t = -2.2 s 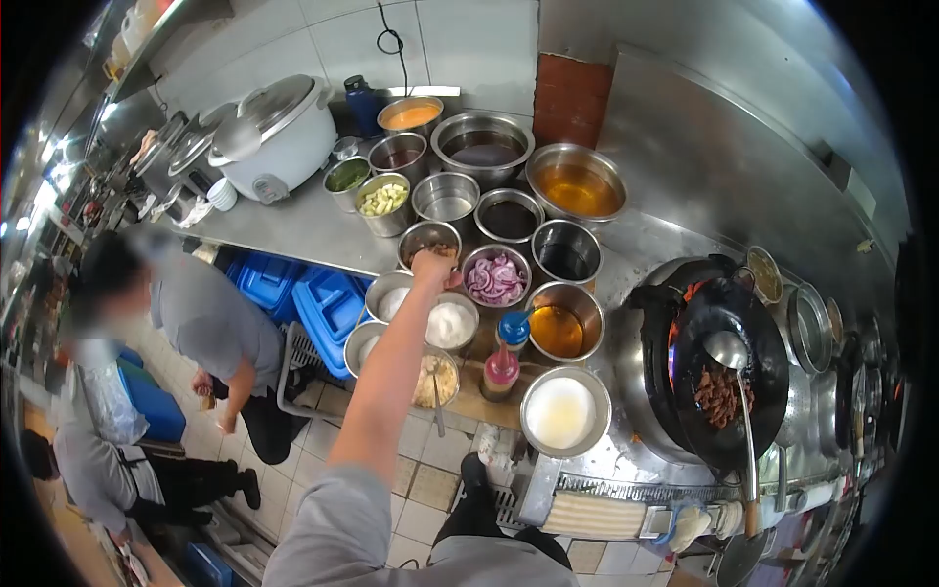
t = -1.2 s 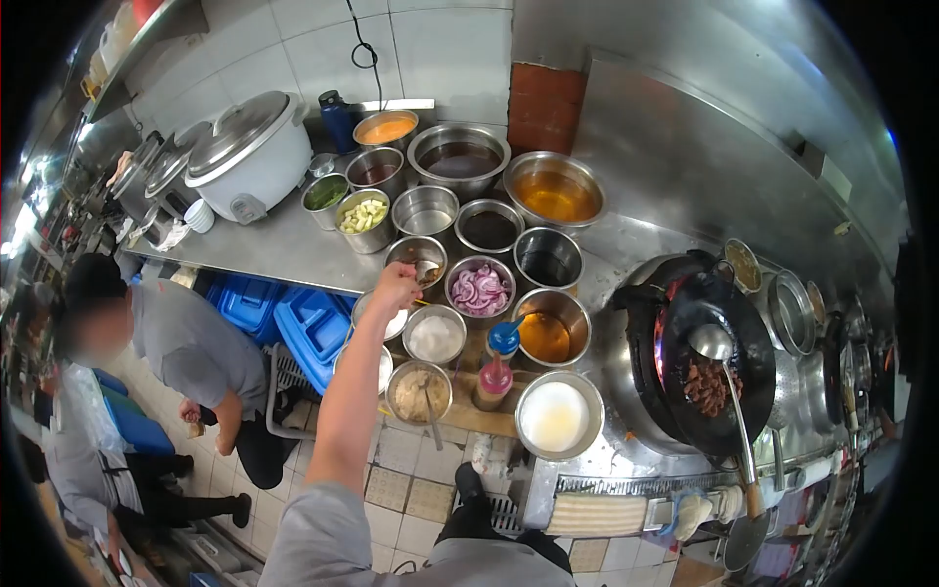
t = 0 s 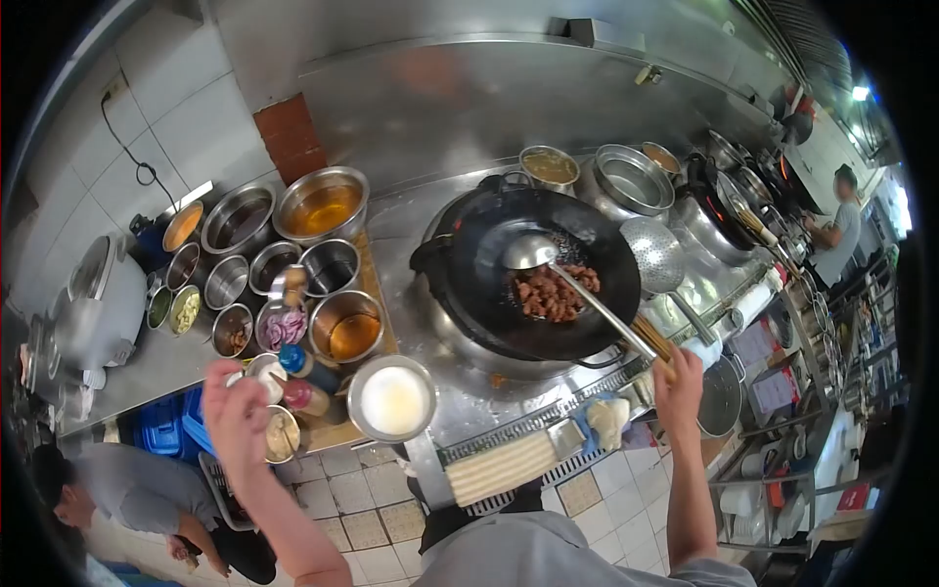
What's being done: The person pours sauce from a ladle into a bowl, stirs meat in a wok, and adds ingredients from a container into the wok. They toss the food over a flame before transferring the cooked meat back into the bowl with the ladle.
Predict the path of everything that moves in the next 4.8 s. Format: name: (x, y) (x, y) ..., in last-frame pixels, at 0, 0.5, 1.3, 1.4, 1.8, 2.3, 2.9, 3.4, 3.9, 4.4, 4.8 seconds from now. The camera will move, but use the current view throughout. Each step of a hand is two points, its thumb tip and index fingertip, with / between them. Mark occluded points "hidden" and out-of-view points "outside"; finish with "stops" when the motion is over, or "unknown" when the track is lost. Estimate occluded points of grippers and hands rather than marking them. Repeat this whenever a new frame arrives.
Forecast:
black wok: (543, 274) (543, 274) (543, 274) (543, 274) (543, 274) (543, 274) (543, 274) (557, 285) (575, 307) (572, 298) (575, 297)
long steel ladle: (590, 299) (611, 316) (613, 318) (617, 327) (625, 302) (617, 295) (627, 293) (669, 349) (644, 327) (639, 322) (634, 314)
white folded cloth: (607, 421) (607, 421) (607, 421) (607, 421) (607, 421) (611, 412) (578, 408) (585, 378) (605, 428) (601, 399) (600, 397)
small metal spoon: (279, 305) (547, 280) (235, 340) (234, 341) hidden hidden hidden hidden hidden hidden hidden
pile of meat pieces: (555, 292) (555, 292) (543, 291) (547, 280) (553, 271) (556, 283) (550, 286) (554, 278) (556, 260) stops
left hand: (253, 379)/(240, 364) (541, 314)/(543, 303) (220, 354)/(219, 350) (224, 349)/(224, 351) (233, 414)/(231, 414) (629, 424)/(612, 401) (588, 396)/(591, 392) (596, 364)/(595, 363) (618, 408)/(616, 405) (618, 391)/(612, 388) (616, 388)/(612, 386)
right hand: (659, 371)/(673, 347) (649, 397)/(652, 393) (682, 428)/(681, 397) (698, 439)/(696, 404) (663, 400)/(660, 380) (684, 368)/(672, 357) (689, 372)/(678, 358) (741, 420)/(727, 400) (716, 398)/(709, 372) (712, 388)/(703, 368) (706, 379)/(701, 356)

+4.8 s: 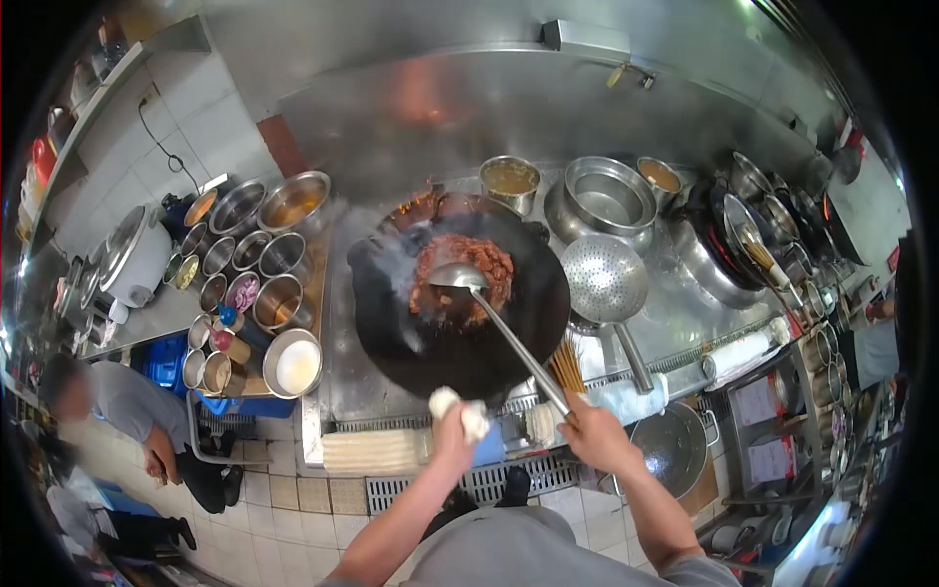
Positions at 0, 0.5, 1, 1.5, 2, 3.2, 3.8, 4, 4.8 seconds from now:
black wok: (462, 308) (451, 286) (451, 283) (451, 287) (454, 288) (459, 307) (459, 318) (451, 286) (459, 329)
long steel ladle: (508, 335) (508, 329) (479, 316) (460, 321) (502, 341) (512, 358) (510, 347) (523, 332) (531, 367)
white folded cloth: (461, 414) (450, 378) (446, 381) (447, 378) (449, 374) (461, 402) (459, 437) (447, 378) (451, 421)
pile of meat pieces: (462, 271) (447, 286) (451, 283) (453, 284) (454, 288) (456, 294) (454, 286) (445, 294) (462, 325)
left hand: (464, 408)/(464, 404) (452, 365)/(454, 370) (439, 365)/(451, 373) (444, 363)/(451, 369) (447, 360)/(453, 364) (460, 398)/(465, 398) (458, 419)/(461, 415) (449, 370)/(452, 371) (454, 397)/(459, 401)
right hand: (567, 430)/(572, 401) (547, 422)/(548, 392) (522, 399)/(516, 378) (501, 399)/(501, 373) (540, 420)/(541, 394) (579, 445)/(579, 418) (579, 444)/(577, 410) (574, 439)/(574, 404) (563, 497)/(566, 486)

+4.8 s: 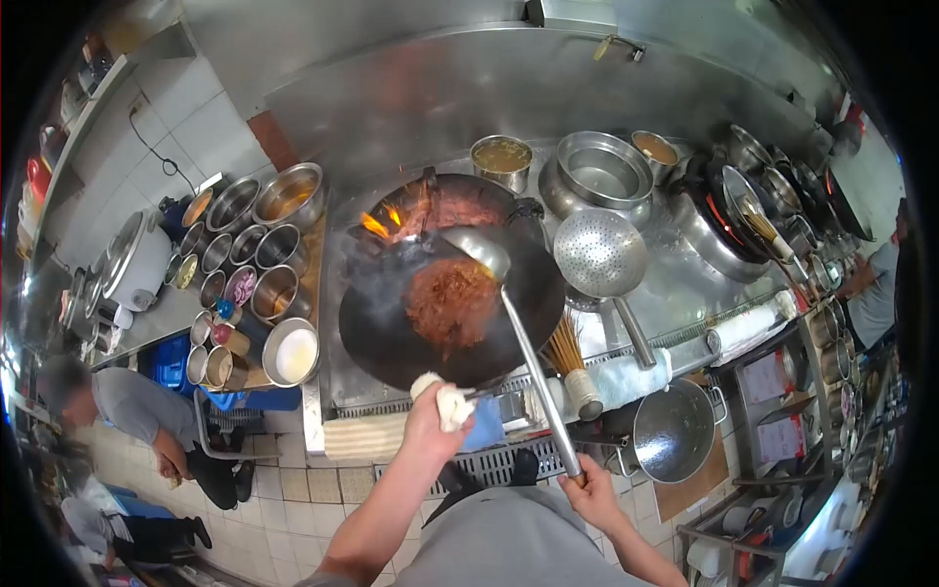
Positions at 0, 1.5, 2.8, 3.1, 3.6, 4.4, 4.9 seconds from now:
black wok: (452, 308) (456, 312) (457, 302) (454, 287) (459, 295) (447, 264) (445, 267)
long steel ladle: (525, 343) (557, 316) (551, 307) (547, 307) (552, 303) (525, 293) (488, 303)
white folded cloth: (445, 401) (456, 429) (455, 418) (452, 377) (455, 409) (445, 357) (376, 425)
pile of meat pieces: (450, 302) (449, 260) (445, 252) (449, 271) (449, 248) (443, 255) (433, 261)
left hand: (445, 376)/(451, 380) (459, 401)/(462, 401) (456, 399)/(458, 395) (451, 370)/(455, 372) (459, 393)/(460, 392) (449, 346)/(451, 348) (390, 435)/(367, 417)
right hand: (562, 478)/(565, 466) (569, 453)/(570, 440) (568, 447)/(569, 432) (566, 446)/(567, 432) (567, 444)/(568, 432) (557, 429)/(553, 405) (524, 388)/(522, 372)

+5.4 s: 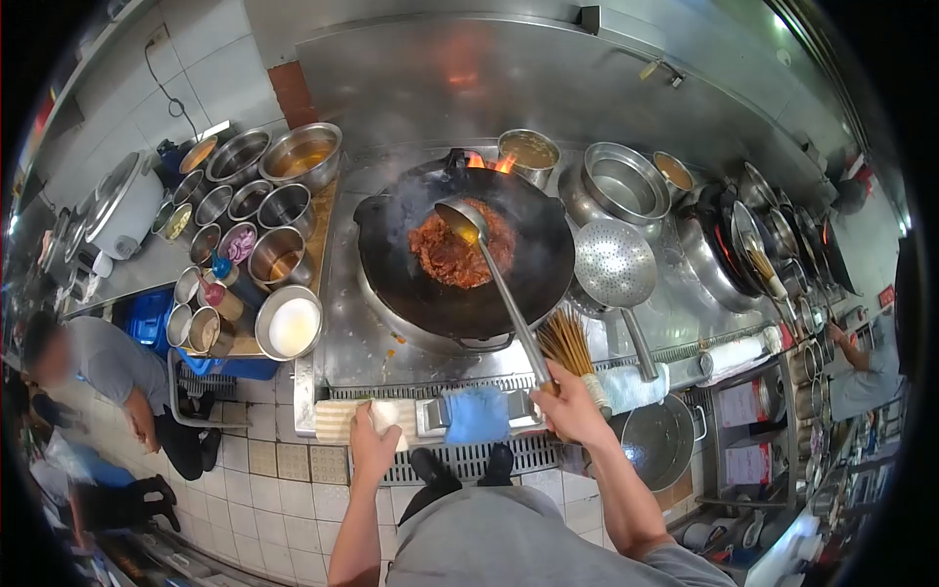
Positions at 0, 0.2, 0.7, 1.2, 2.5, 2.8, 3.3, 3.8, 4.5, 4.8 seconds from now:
black wok: (465, 255) (465, 255) (465, 255) (465, 255) (473, 262) (480, 293) (481, 279) (482, 285) (481, 286) (479, 309)
long steel ladle: (505, 292) (498, 310) (494, 309) (549, 254) (570, 308) (566, 334) (578, 309) (588, 305) (581, 308) (582, 312)
white folded cloth: (384, 421) (395, 430) (390, 446) (423, 460) (473, 356) (483, 392) (480, 373) (483, 401) (484, 379) (478, 428)
pile of meat pieces: (459, 247) (453, 243) (467, 245) (478, 247) (492, 260) (505, 283) (503, 274) (504, 253) (511, 283) (513, 269)
left hand: (392, 429)/(370, 405) (396, 438)/(384, 409) (400, 447)/(387, 425) (433, 459)/(420, 442) (474, 345)/(477, 347) (486, 374)/(489, 376) (482, 370)/(486, 371) (486, 390)/(486, 388) (485, 363)/(489, 367) (480, 404)/(481, 403)
right hand: (537, 398)/(535, 376) (535, 412)/(531, 386) (534, 409)/(529, 387) (563, 327)/(560, 312) (598, 442)/(598, 409) (578, 471)/(580, 450) (586, 459)/(589, 436) (593, 447)/(594, 423) stops

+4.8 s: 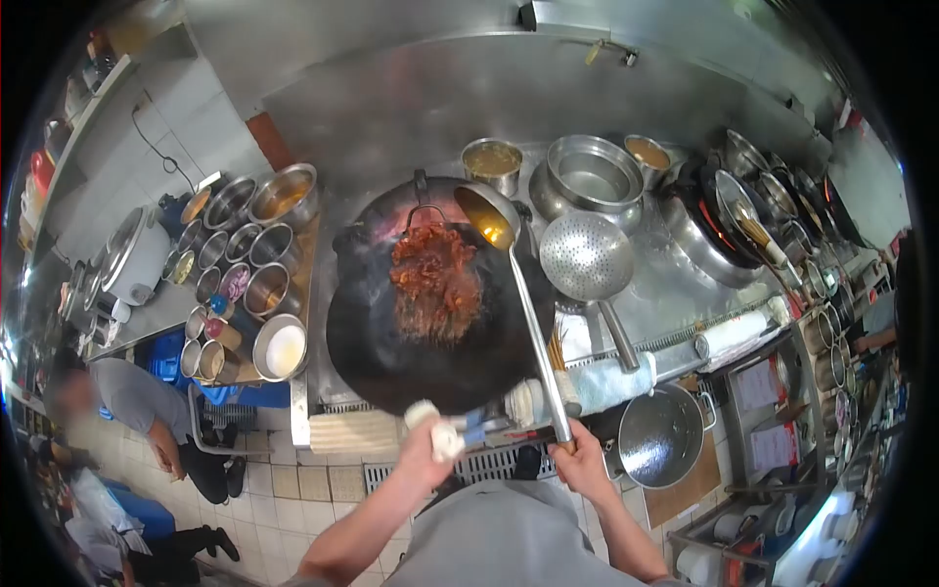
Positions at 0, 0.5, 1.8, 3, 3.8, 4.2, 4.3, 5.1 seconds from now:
black wok: (440, 318) (437, 286) (439, 303) (427, 265) (427, 265) (434, 268) (434, 279) (440, 294)
long steel ladle: (528, 308) (517, 302) (515, 295) (262, 225) (438, 264) (494, 306) (500, 305) (503, 310)
white folded cloth: (436, 430) (428, 378) (435, 393) (338, 487) (394, 395) (428, 357) (431, 371) (435, 380)
pile of meat pieces: (434, 276) (430, 273) (431, 283) hidden (386, 256) (416, 254) (413, 257) (432, 277)
left hand: (435, 406)/(437, 406) (431, 368)/(432, 369) (436, 377)/(442, 379) (338, 481)/(342, 474) (388, 382)/(398, 382) (428, 344)/(432, 346) (430, 360)/(432, 361) (439, 374)/(439, 376)
right hand: (552, 448)/(552, 424) (544, 447)/(544, 420) (546, 435)/(548, 423) (281, 243)/(287, 243) (477, 380)/(475, 349) (523, 443)/(524, 406) (527, 451)/(534, 412) (540, 454)/(546, 425)

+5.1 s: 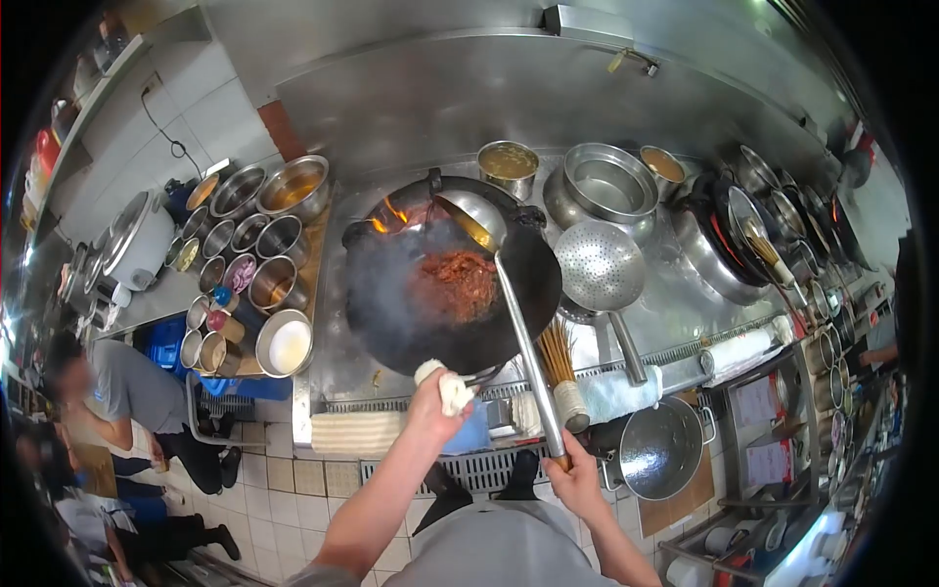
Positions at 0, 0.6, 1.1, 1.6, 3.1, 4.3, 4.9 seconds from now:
black wok: (453, 298) (455, 317) (456, 315) (457, 296) (453, 321) (446, 303) (451, 332)
long steel ladle: (518, 318) (529, 318) (525, 322) (530, 312) (529, 321) (545, 324) (534, 361)
white folded cloth: (446, 386) (451, 439) (449, 414) (450, 388) (440, 434) (430, 419) (408, 449)
pile of meat pieces: (453, 285) (454, 252) (458, 278) (450, 282) (445, 256) (445, 248) (485, 280)
left hand: (451, 381)/(450, 383) (456, 416)/(455, 414) (453, 396)/(459, 398) (451, 376)/(455, 379) (445, 409)/(448, 409) (438, 417)/(433, 403) (414, 436)/(422, 435)
right hand: (548, 465)/(556, 436) (549, 461)/(554, 451) (544, 458)/(550, 453) (546, 454)/(551, 449) (541, 463)/(547, 456) (547, 434)/(547, 413) (594, 454)/(568, 440)

